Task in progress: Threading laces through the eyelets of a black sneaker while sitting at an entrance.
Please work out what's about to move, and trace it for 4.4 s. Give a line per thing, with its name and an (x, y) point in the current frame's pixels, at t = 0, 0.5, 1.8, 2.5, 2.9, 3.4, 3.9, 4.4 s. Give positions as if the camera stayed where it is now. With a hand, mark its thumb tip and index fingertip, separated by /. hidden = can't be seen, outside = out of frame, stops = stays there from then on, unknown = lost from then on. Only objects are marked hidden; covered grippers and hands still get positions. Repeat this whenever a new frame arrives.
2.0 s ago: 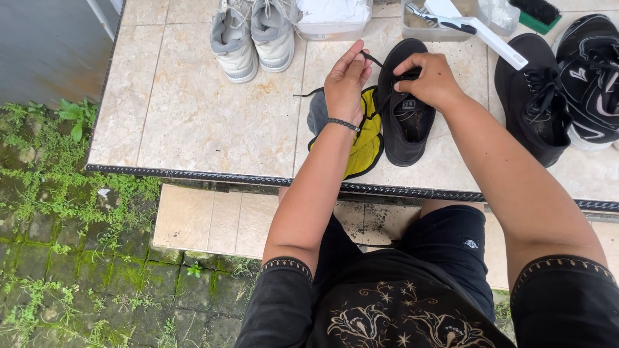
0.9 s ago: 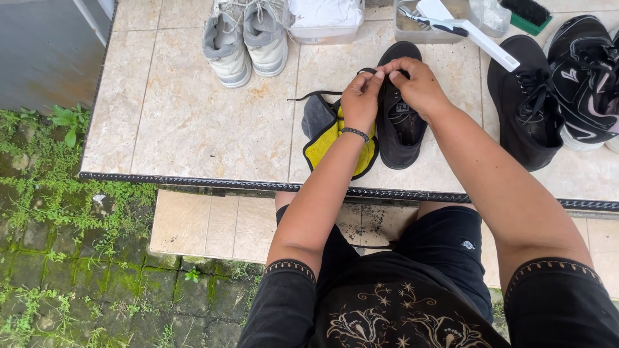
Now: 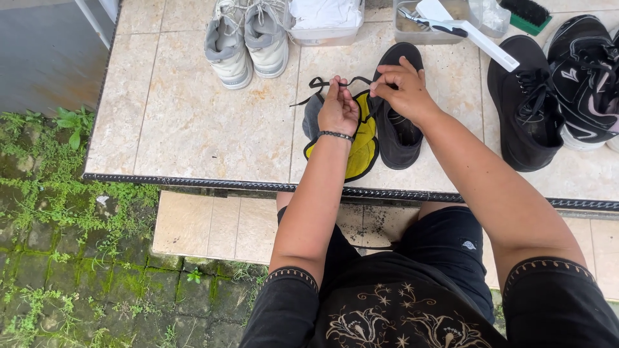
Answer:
black shoelace: (350, 81) (346, 72) (301, 80) (280, 87) (377, 91) (355, 102) stops
left hand: (334, 78)/(338, 78) (332, 64)/(335, 59) (232, 81)/(235, 75) (178, 67)/(190, 68) (370, 73)/(376, 57) (414, 90)/(417, 84) (415, 98)/(409, 101) (411, 99)/(405, 107)
right hand: (373, 86)/(371, 94) (360, 75)/(356, 87) (407, 57)/(400, 59) (412, 97)/(420, 90) (425, 88)/(426, 91) stops

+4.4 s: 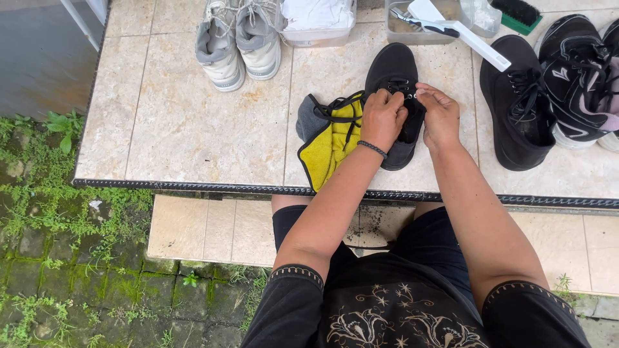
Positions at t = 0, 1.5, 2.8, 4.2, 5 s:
black shoelace: (346, 104) (347, 106) (418, 97) (450, 93) (428, 88)
left hand: (403, 100)/(397, 108) (408, 99)/(399, 102) (334, 107)/(336, 102) (369, 124)/(357, 101) (379, 103)/(374, 84)
right hand: (418, 91)/(415, 92) (411, 91)/(412, 87) (427, 94)/(425, 98) (463, 88)/(461, 79) (424, 85)/(422, 84)

